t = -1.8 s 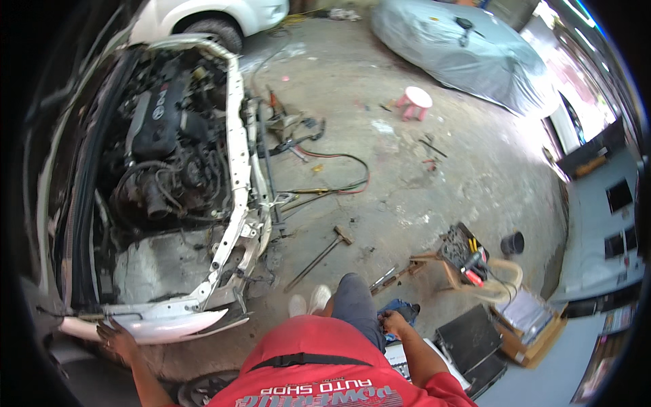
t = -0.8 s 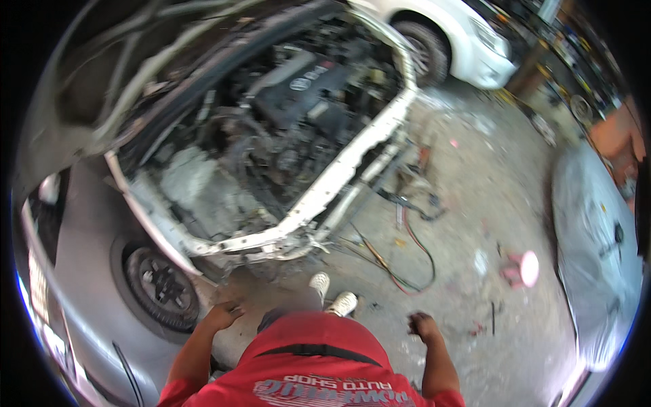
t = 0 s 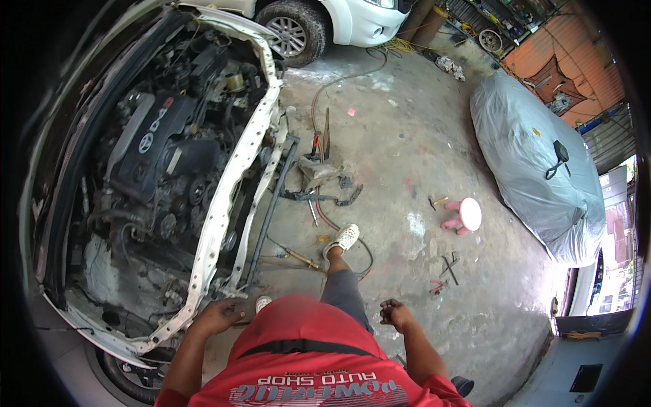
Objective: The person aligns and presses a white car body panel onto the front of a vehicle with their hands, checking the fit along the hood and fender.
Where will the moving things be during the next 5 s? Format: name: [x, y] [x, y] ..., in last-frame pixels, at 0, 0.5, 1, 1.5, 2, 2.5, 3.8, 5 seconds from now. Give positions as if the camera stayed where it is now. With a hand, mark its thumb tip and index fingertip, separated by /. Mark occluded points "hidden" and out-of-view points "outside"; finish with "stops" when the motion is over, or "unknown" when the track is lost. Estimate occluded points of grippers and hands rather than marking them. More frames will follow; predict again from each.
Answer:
white car fender panel: [234, 20] [234, 20] [234, 20] [234, 20] [234, 20] [234, 20] [220, 23] [214, 30]
left hand: [245, 316]/[237, 304] [338, 196]/[327, 192] [361, 133]/[355, 135] [319, 61]/[305, 66] [303, 52]/[291, 64] [285, 46]/[277, 59] [268, 43]/[256, 57] [271, 51]/[259, 64]
right hand: [383, 308]/[380, 305] [436, 200]/[433, 199] [420, 103]/[418, 103] [378, 47]/[376, 47] [319, 19]/[317, 18] [272, 16]/[269, 16] [250, 49]/[250, 52] [254, 66]/[252, 69]

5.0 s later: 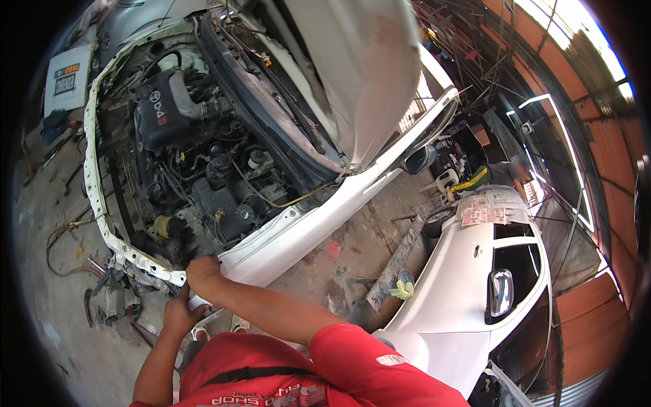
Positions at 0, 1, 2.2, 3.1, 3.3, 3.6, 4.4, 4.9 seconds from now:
white car fender panel: [285, 246] [288, 245] [287, 244] [322, 220] [322, 220] [325, 220] [305, 234] [303, 235]
left hand: [205, 312]/[186, 280] [203, 311]/[184, 279] [207, 312]/[186, 279] [338, 210]/[312, 183] [333, 205]/[307, 189] [337, 204]/[314, 190] [298, 263]/[273, 223] [294, 253]/[268, 218]
right hand: [195, 279]/[197, 276] [196, 281]/[199, 278] [202, 278]/[203, 276] [360, 245]/[357, 244] [369, 210]/[367, 206] [364, 161]/[366, 154] [365, 154]/[362, 149] [367, 154]/[365, 149]

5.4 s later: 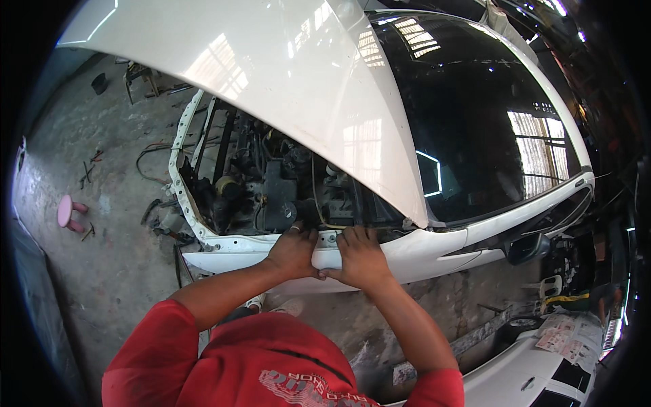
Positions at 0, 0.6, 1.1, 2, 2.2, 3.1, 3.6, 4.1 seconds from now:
white car fender panel: [341, 270] [304, 268] [303, 270] [307, 269] [304, 270] [312, 269] [321, 267] [320, 270]
left hand: [321, 277]/[312, 232] [233, 254]/[222, 242] [222, 245]/[215, 247] [218, 242]/[213, 244] [233, 240]/[226, 242] [209, 282]/[205, 233] [214, 288]/[204, 240] [284, 288]/[276, 251]
right hand: [328, 268]/[342, 241] [331, 270]/[348, 242] [330, 269]/[347, 242] [327, 267]/[344, 237] [314, 260]/[329, 235] [315, 260]/[320, 244] [290, 281]/[298, 249] [288, 278]/[299, 246]

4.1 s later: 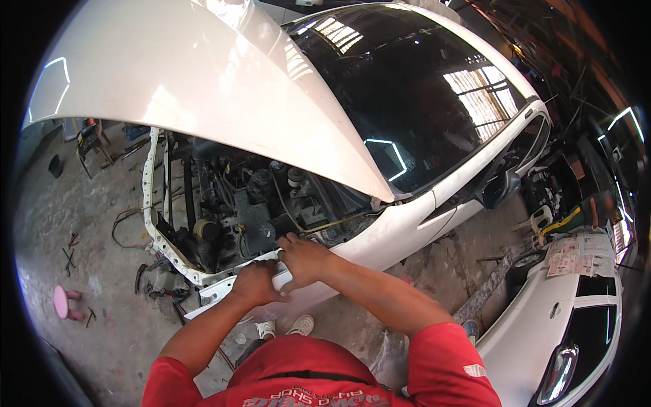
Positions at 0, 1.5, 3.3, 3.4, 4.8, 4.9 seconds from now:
white car fender panel: [315, 275] [333, 276] [320, 273] stops
left hand: [288, 302]/[270, 272] [292, 304]/[283, 282] [296, 288]/[278, 256] [297, 287]/[279, 256] unknown
right hand: [288, 291]/[288, 260] [278, 279]/[295, 270] [343, 222]/[342, 217] [341, 222]/[340, 217] [318, 235]/[319, 236] [318, 235]/[320, 236]

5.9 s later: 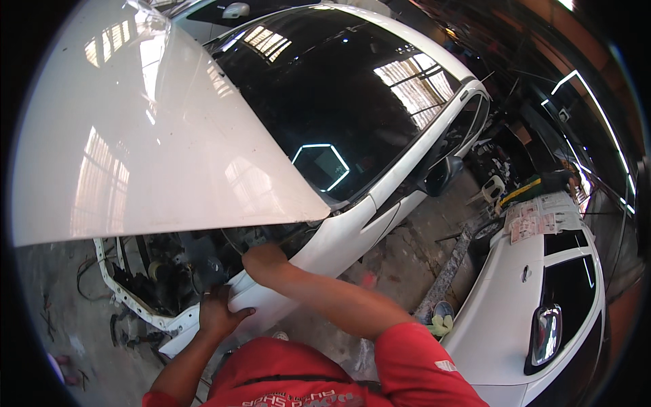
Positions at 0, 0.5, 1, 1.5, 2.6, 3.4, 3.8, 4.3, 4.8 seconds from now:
white car fender panel: [285, 285] [291, 280] [292, 275] [293, 277] [289, 274] [305, 265] [308, 265] [300, 268] [299, 278]
left hand: [251, 314]/[228, 287] [252, 313]/[231, 289] [244, 312]/[223, 288] [239, 310]/[220, 286] [232, 309]/[217, 282] [361, 216]/[370, 171] [359, 210]/[360, 161] [361, 214]/[361, 164] [374, 217]/[364, 172]
right hand: [256, 262]/[257, 263] [252, 264]/[253, 263] [244, 263]/[244, 261] [237, 264]/[239, 260] [234, 268]/[236, 260] [303, 294]/[285, 296] [307, 298]/[286, 302] [308, 297]/[287, 301] [314, 297]/[296, 304]

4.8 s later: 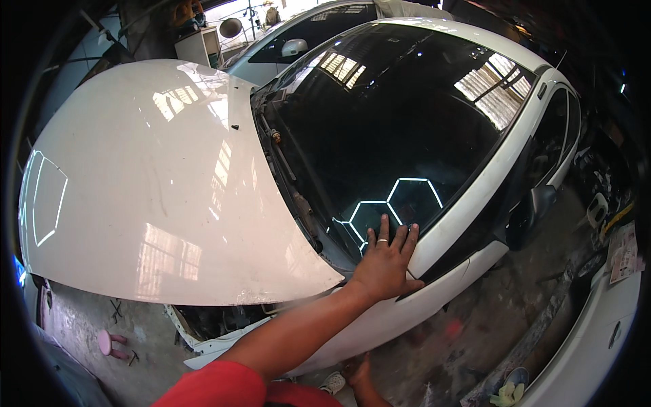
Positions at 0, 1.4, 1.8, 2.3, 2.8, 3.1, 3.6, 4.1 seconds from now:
white car fender panel: [341, 334] [330, 343] [294, 345] [305, 343] [304, 345] [305, 345] [318, 344] [325, 345]
left hand: [422, 284]/[412, 225] [376, 286]/[380, 265] [242, 334]/[242, 327] [286, 327]/[287, 318] [287, 327]/[288, 318] [289, 324]/[290, 315] [296, 324]/[297, 316] [293, 320]/[295, 312]
right hand: [369, 350]/[350, 353] [414, 221]/[428, 215] [422, 214]/[438, 210] [424, 212]/[440, 208] [427, 210]/[444, 205] [431, 208]/[446, 204] [437, 203]/[452, 199] [444, 195]/[461, 191]

